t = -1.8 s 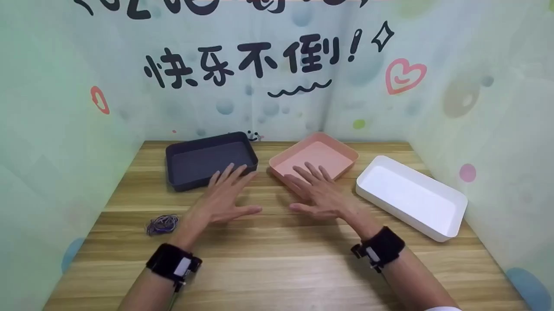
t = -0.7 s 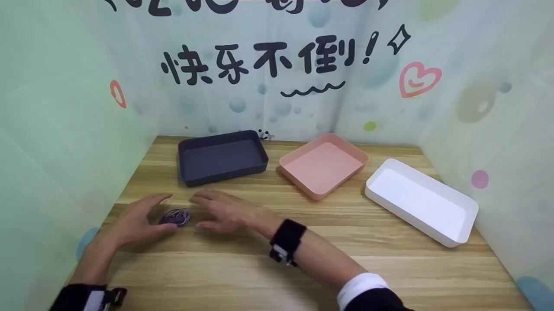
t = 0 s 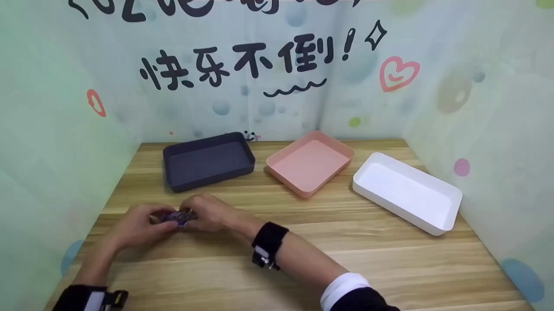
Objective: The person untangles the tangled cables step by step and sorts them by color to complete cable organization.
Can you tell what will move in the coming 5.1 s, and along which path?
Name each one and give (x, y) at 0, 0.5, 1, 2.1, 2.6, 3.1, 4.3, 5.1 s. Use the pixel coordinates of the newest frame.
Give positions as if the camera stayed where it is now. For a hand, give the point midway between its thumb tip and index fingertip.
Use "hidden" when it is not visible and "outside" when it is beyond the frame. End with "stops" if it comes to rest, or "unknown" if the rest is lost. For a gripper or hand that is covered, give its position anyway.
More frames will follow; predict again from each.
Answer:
tangled cable bundle: (176, 217) (233, 195) (277, 180) (281, 164) (287, 166) (279, 166) (268, 167) (257, 164)
thin red cable: hidden hidden hidden hidden hidden hidden (298, 162) (306, 150)
left hand: (177, 212) (230, 190) (271, 172) (278, 145) (288, 150) (288, 156) (278, 162) (267, 158)
right hand: (183, 214) (238, 191) (283, 176) (293, 158) (297, 163) unknown

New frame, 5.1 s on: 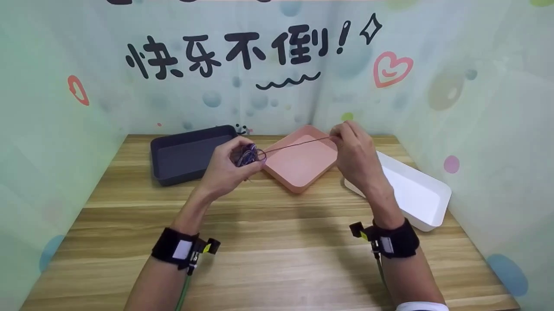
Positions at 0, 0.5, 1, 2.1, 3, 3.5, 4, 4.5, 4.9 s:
tangled cable bundle: (248, 156) (249, 157) (260, 165) (246, 153) (236, 157) (238, 159) (241, 158) (251, 158) (259, 161)
thin red cable: (299, 143) (281, 167) (299, 170) (314, 144) (379, 152) (390, 179) (385, 198) stops
left hand: (259, 151) (259, 151) (271, 161) (256, 147) (239, 135) (241, 136) (247, 140) (258, 149) (267, 156)
right hand: (330, 131) (316, 142) (283, 161) (319, 140) (383, 151) (392, 175) (366, 155) (296, 145) (274, 154)

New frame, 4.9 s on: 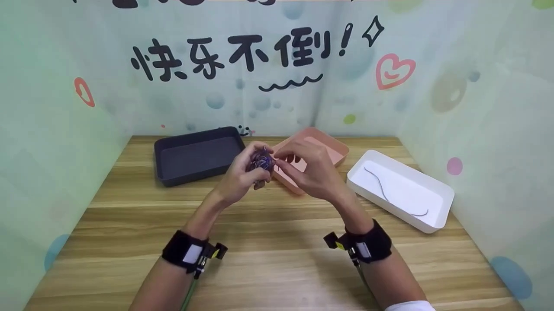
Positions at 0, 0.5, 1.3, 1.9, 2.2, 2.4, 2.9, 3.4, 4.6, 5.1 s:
tangled cable bundle: (261, 162) (264, 162) (259, 160) (255, 160) (247, 155) (246, 154) (242, 152) (244, 152) (251, 157) (251, 160)
thin red cable: hidden (281, 162) (285, 150) (287, 156) (286, 152) (287, 150) (288, 150) (285, 152) (285, 157) (287, 156)
left hand: (269, 156) (273, 155) (269, 154) (265, 153) (258, 150) (257, 149) (253, 145) (255, 145) (261, 152) (262, 156)
right hand: (276, 155) (283, 155) (294, 145) (297, 144) (304, 143) (308, 140) (313, 139) (293, 143) (290, 146) (296, 142)

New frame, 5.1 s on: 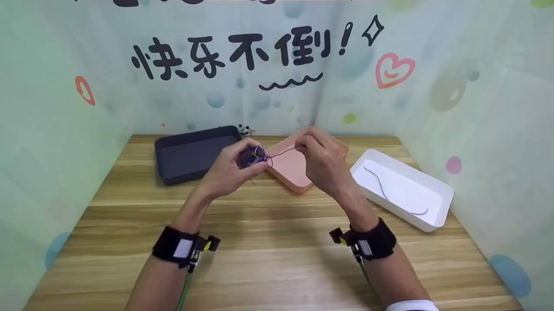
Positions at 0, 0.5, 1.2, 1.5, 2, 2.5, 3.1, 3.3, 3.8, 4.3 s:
tangled cable bundle: (252, 157) (248, 155) (233, 148) (236, 149) (236, 149) (236, 149) (246, 154) (250, 154) (252, 158) (252, 158)
thin red cable: (289, 150) (298, 141) (345, 131) (380, 147) (402, 175) (381, 181) stops
left hand: (263, 153) (259, 151) (243, 139) (245, 139) (245, 140) (246, 141) (258, 149) (258, 148) stops
right hand: (297, 139) (313, 129) (357, 129) (396, 147) (412, 173) (392, 169) (309, 143) (285, 144) (266, 150) (267, 152)

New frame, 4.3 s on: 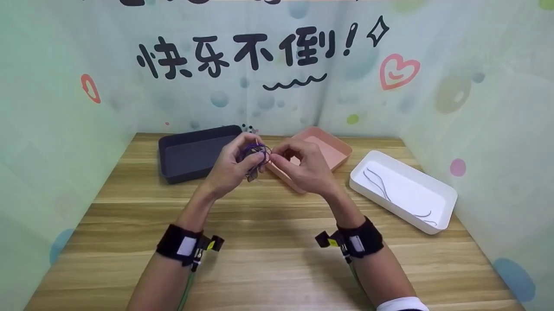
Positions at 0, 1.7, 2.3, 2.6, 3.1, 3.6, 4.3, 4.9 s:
tangled cable bundle: (255, 157) (254, 156) (244, 150) (239, 148) (243, 149) (254, 159) (252, 159) (246, 151)
thin red cable: hidden (282, 148) (290, 144) (292, 141) (284, 156) (289, 158) (297, 150) (303, 141)
left hand: (261, 144) (263, 149) (254, 143) (249, 140) (253, 141) (266, 154) (263, 154) (254, 145)
right hand: (270, 151) (283, 146) (300, 139) (306, 136) (290, 139) (276, 149) (292, 144) (304, 139)

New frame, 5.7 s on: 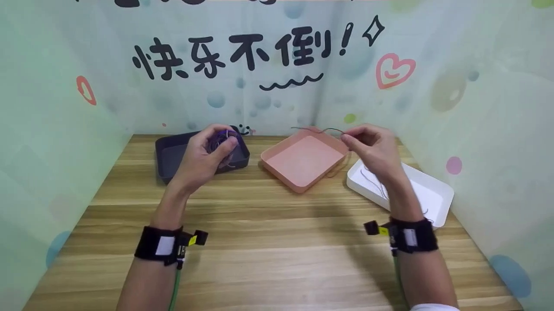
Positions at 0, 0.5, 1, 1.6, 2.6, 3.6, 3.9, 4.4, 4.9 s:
tangled cable bundle: (222, 145) (222, 145) (225, 146) (233, 146) (252, 155) (246, 150) (245, 152) (239, 150) (251, 158)
thin red cable: (342, 133) (396, 161) (389, 182) (398, 204) stops
thin purple cable: hidden hidden hidden hidden hidden (274, 147) (281, 149) (284, 146) (281, 169)
left hand: (232, 133) (230, 130) (234, 132) (242, 134) (261, 144) (255, 142) (253, 144) (248, 140) (261, 150)
right hand: (343, 132) (394, 159) (386, 177) (355, 143) (269, 148) (281, 144) (290, 142) (290, 145) (272, 149)

